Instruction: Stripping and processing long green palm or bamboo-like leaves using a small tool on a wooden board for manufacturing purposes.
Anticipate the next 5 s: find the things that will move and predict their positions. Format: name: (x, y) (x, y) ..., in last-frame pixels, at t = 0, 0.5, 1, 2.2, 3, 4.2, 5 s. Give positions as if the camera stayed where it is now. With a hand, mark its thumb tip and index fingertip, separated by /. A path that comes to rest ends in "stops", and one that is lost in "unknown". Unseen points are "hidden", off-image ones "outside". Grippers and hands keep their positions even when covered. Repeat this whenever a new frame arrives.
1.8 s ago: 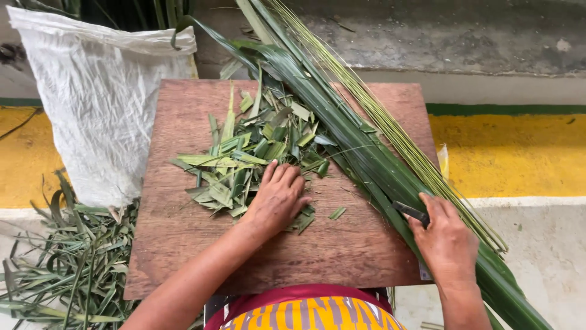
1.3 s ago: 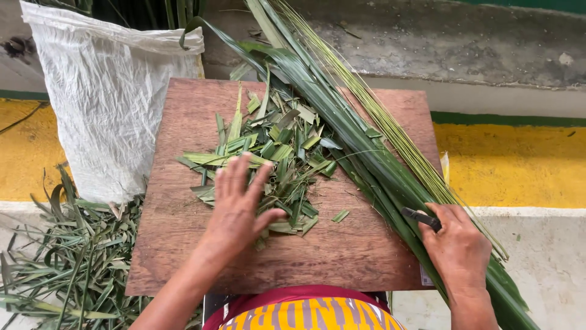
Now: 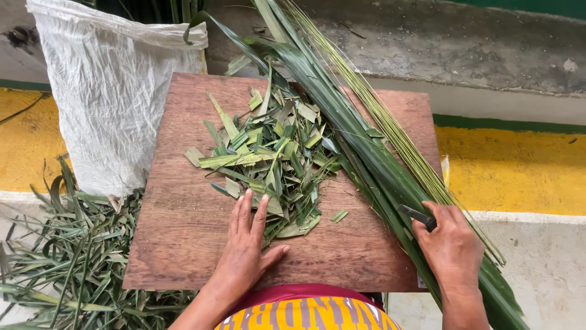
small black knife: (418, 216) (428, 221) (443, 225) (431, 16) (303, 178) (314, 171) (313, 175)
long green palm leaf: (383, 167) (386, 167) (379, 150) (352, 96) (289, 156) (278, 203) (267, 222)
left hand: (286, 249)/(264, 196) (284, 245)/(263, 193) (294, 243)/(275, 190) (323, 165)/(328, 145) (194, 262)/(183, 215) (298, 172)/(303, 177) (295, 171)/(300, 180)
right hand: (416, 222)/(428, 203) (428, 219)/(434, 209) (447, 213)/(454, 215) outside/(372, 29) (278, 173)/(279, 181) (320, 178)/(310, 172) (318, 183)/(306, 165)

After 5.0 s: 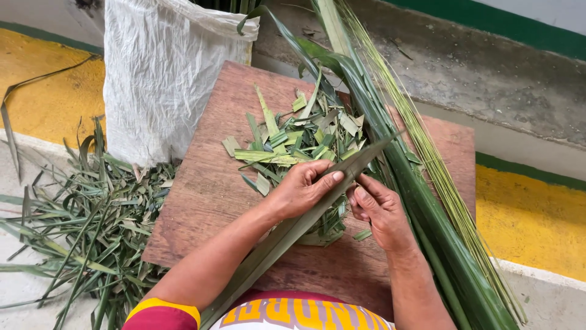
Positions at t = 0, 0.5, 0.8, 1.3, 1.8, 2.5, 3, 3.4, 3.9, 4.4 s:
small black knife: (355, 183) (351, 185) (356, 185) (383, 164) (360, 173) (332, 183) (341, 183) (381, 197) (388, 200) (514, 198)
long green palm leaf: (298, 220) (304, 211) (301, 215) (305, 222) (286, 226) (273, 250) (275, 259) (278, 248) (278, 247) (275, 238)
left hand: (340, 177)/(342, 186) (337, 176)/(345, 186) (338, 179)/(344, 186) (341, 193)/(340, 206) (332, 177)/(333, 190) (329, 188)/(334, 180) (337, 193)/(333, 191) (337, 188)/(343, 179) (345, 198)/(350, 191) (331, 176)/(332, 179)
right hand: (360, 193)/(349, 173) (356, 203)/(353, 177) (352, 189)/(354, 167) (377, 179)/(386, 160) (405, 174)/(398, 175) (336, 195)/(344, 165) (343, 190)/(356, 162) (359, 187)/(387, 164) (378, 193)/(375, 182) (489, 178)/(479, 186)

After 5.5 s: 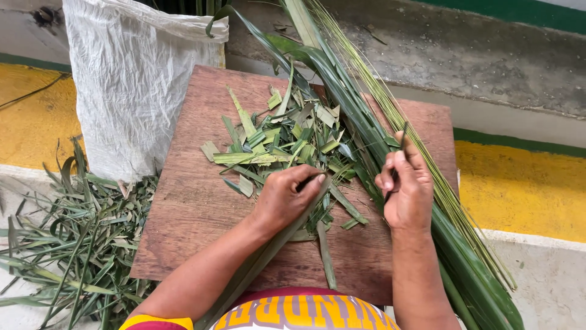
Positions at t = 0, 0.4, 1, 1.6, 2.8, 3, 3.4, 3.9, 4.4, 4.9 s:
small black knife: (398, 160) (327, 173) (385, 151) (330, 175) (356, 182) (345, 184) (344, 186) (339, 185) (340, 178) (366, 178)
long green palm leaf: (266, 249) (269, 247) (271, 251) (266, 244) (268, 240) (267, 241) (270, 237) (264, 239) stops
left hand: (322, 179)/(324, 174) (323, 181)/(325, 172) (327, 184)/(328, 176) (322, 176)/(328, 185) (319, 173)/(318, 176) (319, 171)/(317, 176) (322, 175)/(326, 182) (320, 173)/(325, 177) (322, 175)/(323, 184) (329, 186)/(332, 193)
right hand: (393, 159)/(394, 138) (331, 188)/(327, 165) (380, 160)/(383, 143) (336, 185)/(330, 167) (339, 182)/(330, 169) (318, 192)/(313, 188) (348, 176)/(327, 164) (339, 183)/(327, 171) (333, 184)/(339, 157) (343, 178)/(342, 165)

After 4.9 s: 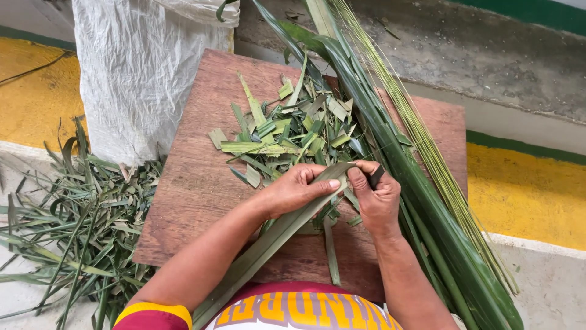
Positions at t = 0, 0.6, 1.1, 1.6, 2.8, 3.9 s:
small black knife: (375, 177) (363, 181) (345, 195) (339, 171) hidden (357, 185)
long green palm leaf: (270, 238) (273, 237) (272, 233) (271, 232) (264, 246) (251, 261)
left hand: (337, 184)/(339, 191) (333, 175)/(334, 182) (328, 170)/(331, 169) (328, 171)/(329, 176) (332, 172)/(335, 172) (326, 179)/(329, 165)
right hand: (352, 176)/(351, 162) (339, 181)/(339, 183) (342, 179)/(328, 162) (340, 181)/(333, 162) (359, 174)/(369, 145) (336, 191)/(362, 143)

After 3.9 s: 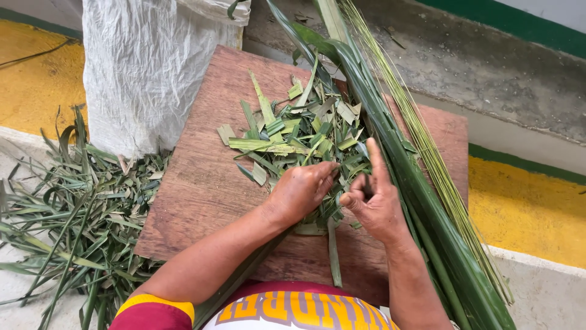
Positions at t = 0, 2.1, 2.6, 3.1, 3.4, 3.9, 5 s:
small black knife: (364, 186) (368, 180) (378, 177) (375, 175) (351, 176) (346, 180) (377, 166)
long green palm leaf: (255, 257) (287, 226) (294, 226) (276, 243) (273, 234) (273, 224) (275, 227)
left hand: (333, 178)/(336, 165) outside outside (342, 177)/(338, 167) (333, 166)/(334, 160) (331, 164)/(334, 171) (333, 171)/(334, 183)
right hand: (343, 191)/(371, 145) (343, 180)/(341, 181) (352, 176)/(352, 182) (350, 173)/(346, 177) (359, 168)/(342, 161) (346, 180)/(332, 170) (365, 161)/(368, 157)

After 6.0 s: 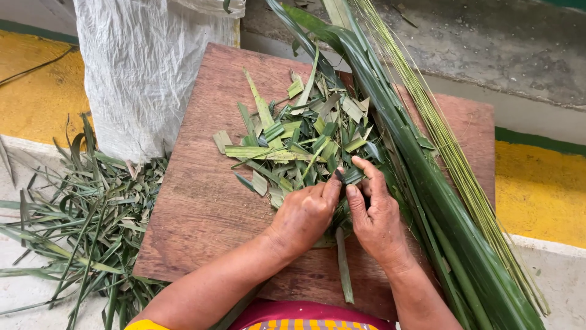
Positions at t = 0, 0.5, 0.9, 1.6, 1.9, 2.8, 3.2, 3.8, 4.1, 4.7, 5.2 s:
small black knife: (342, 179) (345, 184) (387, 188) (347, 178) (349, 181) (398, 185) (350, 185) (353, 202) (358, 199) (390, 185) (447, 172)
long green palm leaf: (256, 286) (257, 286) (267, 279) (270, 258) (271, 257) (279, 259) (265, 271) (257, 286) (259, 285) (264, 285) (266, 253)
left hand: (329, 195)/(335, 171) (330, 195)/(335, 174) (339, 202)/(347, 185) (337, 179)/(338, 189) (340, 183)/(341, 197) (346, 197)/(340, 212) (326, 179)/(318, 181) (325, 197)/(332, 181) (331, 199)/(334, 185) (337, 203)/(338, 191) (321, 167)/(317, 168)
right hand: (348, 187)/(359, 156) (351, 188)/(362, 155) (360, 182)/(364, 174) (353, 187)/(355, 161) (353, 190)/(350, 170) (405, 167)/(402, 151) (351, 187)/(354, 160) (349, 187)/(340, 170) (352, 184)/(348, 166) (386, 168)/(383, 155) (464, 161)/(464, 150)

